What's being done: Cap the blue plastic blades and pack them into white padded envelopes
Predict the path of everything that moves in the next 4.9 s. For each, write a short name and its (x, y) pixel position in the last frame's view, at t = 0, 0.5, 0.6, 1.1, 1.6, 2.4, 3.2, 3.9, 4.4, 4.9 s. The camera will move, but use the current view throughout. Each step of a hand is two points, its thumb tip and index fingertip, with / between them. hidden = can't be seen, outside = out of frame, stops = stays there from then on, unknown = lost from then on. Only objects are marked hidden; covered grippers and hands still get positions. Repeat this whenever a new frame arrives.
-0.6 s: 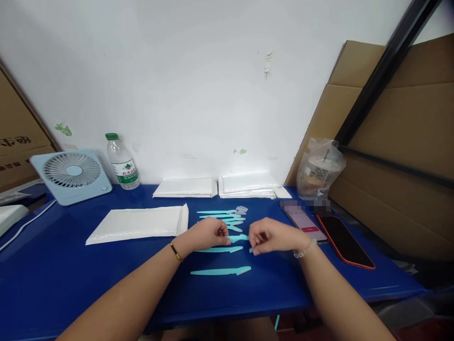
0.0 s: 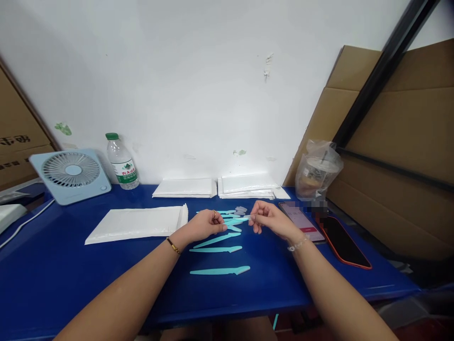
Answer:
blue plastic blade: (216, 250) (216, 250) (216, 250) (216, 250) (216, 250) (216, 250) (223, 247) (220, 217) (222, 222) (228, 237)
blue plastic blade: (217, 240) (217, 240) (223, 238) (223, 221) (222, 222) (223, 222) hidden hidden hidden hidden
left hand: (231, 228)/(222, 231) (225, 227)/(222, 223) (227, 238)/(221, 234) (221, 225)/(219, 226) (222, 223)/(218, 223) (223, 222)/(220, 223) (222, 245)/(221, 246) (222, 214)/(216, 225) (224, 217)/(219, 229) (228, 270)/(229, 252)
right hand: (251, 216)/(254, 217) (248, 208)/(244, 209) (244, 210)/(241, 210) (249, 213)/(250, 213) (245, 219)/(244, 220) (242, 221)/(242, 221) (251, 211)/(249, 211) (245, 214)/(237, 215) (237, 222)/(230, 222) (245, 215)/(241, 216)

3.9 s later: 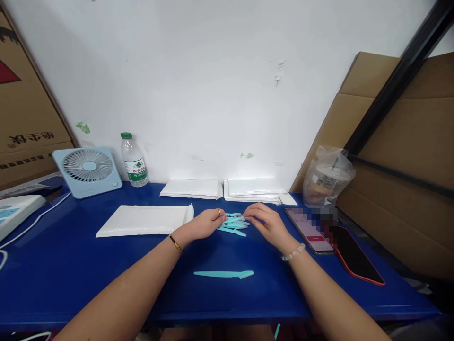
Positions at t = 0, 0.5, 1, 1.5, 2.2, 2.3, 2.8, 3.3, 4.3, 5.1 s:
white padded envelope: (146, 220) (146, 220) (146, 220) (146, 220) (146, 220) (146, 220) (146, 220) (146, 220) (197, 224) (144, 291)
bunch of blue plastic blades: hidden hidden hidden hidden hidden hidden (231, 229) (228, 232) (240, 204) (218, 198)
blue plastic blade: (224, 274) (224, 274) (224, 274) (224, 232) (225, 224) (226, 226) hidden hidden hidden hidden
blue plastic blade: (226, 219) (228, 224) (233, 239) hidden hidden hidden hidden hidden hidden hidden
clear plastic blade cap: hidden hidden (247, 218) (251, 221) (241, 223) (237, 225) hidden hidden hidden hidden
left hand: (228, 215)/(221, 226) (229, 219)/(223, 231) (232, 273)/(233, 255) (222, 231)/(223, 235) (226, 222)/(222, 230) (228, 222)/(225, 230) (225, 237)/(224, 225) (224, 237)/(225, 230) (205, 230)/(213, 207) (219, 218)/(219, 192)
right hand: (251, 217)/(243, 218) (242, 224)/(235, 224) (250, 218)/(246, 219) (255, 220)/(251, 220) (249, 226)/(240, 226) (245, 229)/(236, 228) (236, 243)/(232, 214) (235, 237)/(230, 228) (259, 196)/(253, 199) (219, 181)/(217, 188)

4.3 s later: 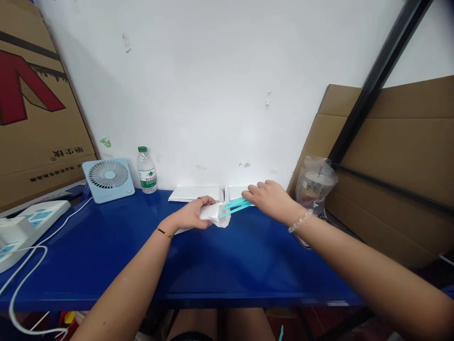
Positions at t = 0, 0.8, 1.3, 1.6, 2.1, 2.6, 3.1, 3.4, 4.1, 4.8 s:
white padded envelope: (207, 215) (207, 219) (204, 224) (203, 217) (198, 189) stops
white padded envelope: (239, 189) (239, 189) (239, 189) (239, 189) (239, 189) (248, 189) (237, 184) (210, 210) (206, 191) (179, 205)
bunch of blue plastic blades: (239, 204) (222, 196) hidden hidden hidden hidden hidden hidden hidden hidden
bunch of blue plastic blades: hidden hidden hidden hidden hidden hidden hidden hidden (236, 217) (232, 229)
left hand: (211, 224)/(217, 207) (223, 212)/(222, 193) (212, 214)/(214, 202) (199, 199)/(196, 189) (174, 195)/(168, 191) (187, 199)/(181, 193) (229, 218)/(237, 214) (199, 199)/(202, 185) (208, 181)/(202, 173) (168, 201)/(160, 196)
right hand: (254, 197)/(250, 200) (223, 184)/(222, 189) (212, 187)/(209, 182) (209, 188)/(216, 190) (222, 186)/(226, 185) (269, 191)/(265, 190) (264, 173)/(262, 173) (242, 212)/(236, 213) (242, 207)/(239, 217) (246, 212)/(246, 216)

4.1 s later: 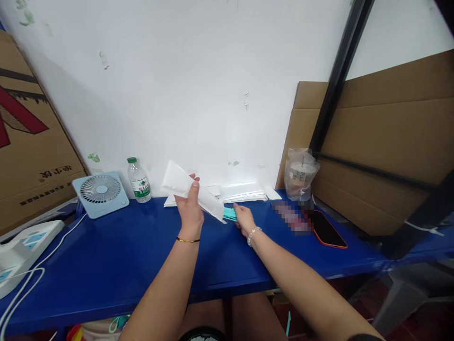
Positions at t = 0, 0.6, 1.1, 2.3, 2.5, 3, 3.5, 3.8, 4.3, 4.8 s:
white padded envelope: (194, 191) (173, 209) (169, 219) stops
bunch of blue plastic blades: (230, 214) (228, 226) (230, 229) hidden hidden hidden hidden hidden hidden hidden
left hand: (196, 183)/(191, 177) (163, 207)/(155, 203) (186, 208)/(182, 202) (224, 221)/(222, 222) (221, 215)/(219, 216) (225, 222)/(222, 220) (228, 220)/(224, 219) (227, 219)/(224, 219) (221, 215)/(220, 215) (228, 219)/(227, 222)
right hand: (234, 204)/(232, 213) (239, 208)/(240, 212) (237, 216)/(242, 221) (240, 222)/(242, 222) (244, 215)/(246, 215) (241, 221)/(243, 221) (247, 224)/(247, 222) (246, 218)/(247, 218) (245, 220)/(246, 219) (241, 220)/(244, 219)

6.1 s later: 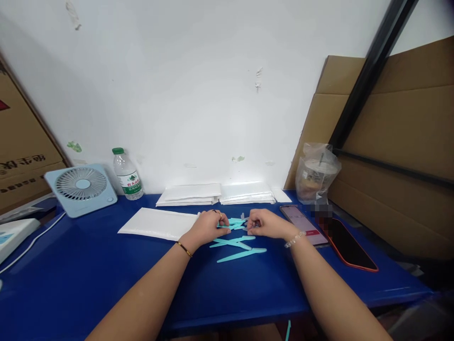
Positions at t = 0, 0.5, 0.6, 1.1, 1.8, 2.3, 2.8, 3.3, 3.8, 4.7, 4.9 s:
blue plastic blade: (241, 255) (241, 255) (241, 255) (241, 255) (235, 226) (227, 214) (224, 219) hidden hidden hidden hidden
left hand: (230, 232)/(227, 227) (229, 225)/(225, 226) (232, 232)/(228, 227) (232, 230)/(227, 231) (234, 232)/(230, 235) (225, 216)/(225, 225) (223, 218)/(221, 224) (232, 242)/(230, 243) (225, 236)/(226, 235) (223, 229)/(224, 228) (222, 225)/(221, 231)
right hand: (249, 233)/(250, 230) (252, 224)/(254, 224) (251, 223)/(253, 223) (248, 228)/(251, 231) (250, 219)/(245, 220) (256, 206)/(254, 206) (250, 212)/(246, 210) (247, 227)/(248, 226) (252, 233)/(250, 232) (258, 225)/(254, 225) (254, 226)/(252, 225)

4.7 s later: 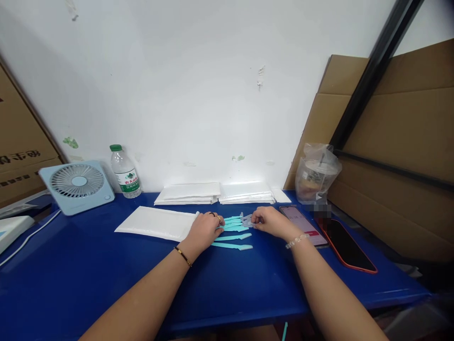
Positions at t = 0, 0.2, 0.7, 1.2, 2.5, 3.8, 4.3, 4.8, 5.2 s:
clear plastic blade cap: hidden hidden hidden hidden hidden (259, 221) (258, 221) (252, 228) (247, 226)
left hand: (222, 229)/(223, 228) (222, 225)/(220, 231) (222, 219)/(220, 225) (221, 218)/(219, 224) (228, 235)/(227, 239) (225, 229)/(225, 228) (224, 226)/(227, 227) (225, 229)/(232, 233) (222, 231)/(234, 232)
right hand: (257, 225)/(254, 225) (254, 226)/(252, 225) (254, 222)/(253, 224) (252, 217)/(251, 216) (253, 226)/(253, 223) (260, 219)/(257, 221) (263, 223)/(263, 225) (257, 230)/(256, 230) (254, 226)/(250, 228)

